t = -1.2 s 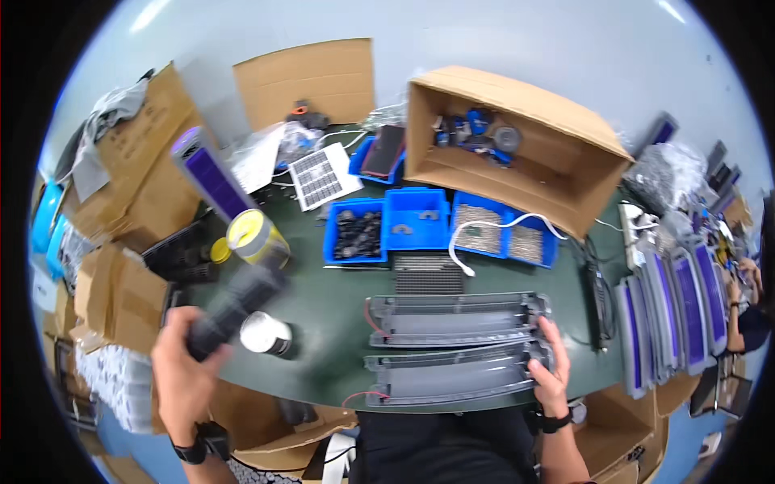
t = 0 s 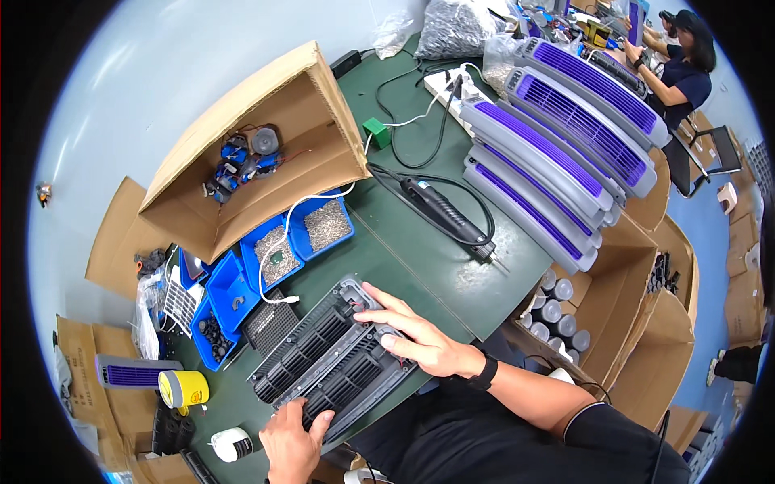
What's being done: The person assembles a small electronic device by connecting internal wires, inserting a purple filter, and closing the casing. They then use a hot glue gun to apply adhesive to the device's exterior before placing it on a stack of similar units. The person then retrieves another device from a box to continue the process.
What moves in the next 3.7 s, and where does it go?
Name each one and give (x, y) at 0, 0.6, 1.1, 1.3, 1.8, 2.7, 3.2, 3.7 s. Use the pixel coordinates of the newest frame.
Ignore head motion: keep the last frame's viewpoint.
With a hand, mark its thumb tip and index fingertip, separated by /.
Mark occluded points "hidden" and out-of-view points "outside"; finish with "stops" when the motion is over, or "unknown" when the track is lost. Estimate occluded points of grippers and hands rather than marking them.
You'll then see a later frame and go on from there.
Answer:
left hand: (330, 414)/(302, 406) (329, 415)/(304, 408) (328, 409)/(308, 405) (331, 405)/(311, 400) (337, 403)/(315, 397) (345, 401)/(321, 394) (329, 408)/(311, 396) (293, 384)/(276, 366)
right hand: (385, 344)/(358, 318) (381, 347)/(355, 320) (379, 351)/(352, 321) (382, 350)/(352, 317) (385, 352)/(354, 307) (391, 356)/(358, 305) (386, 349)/(348, 302) (382, 348)/(352, 303)

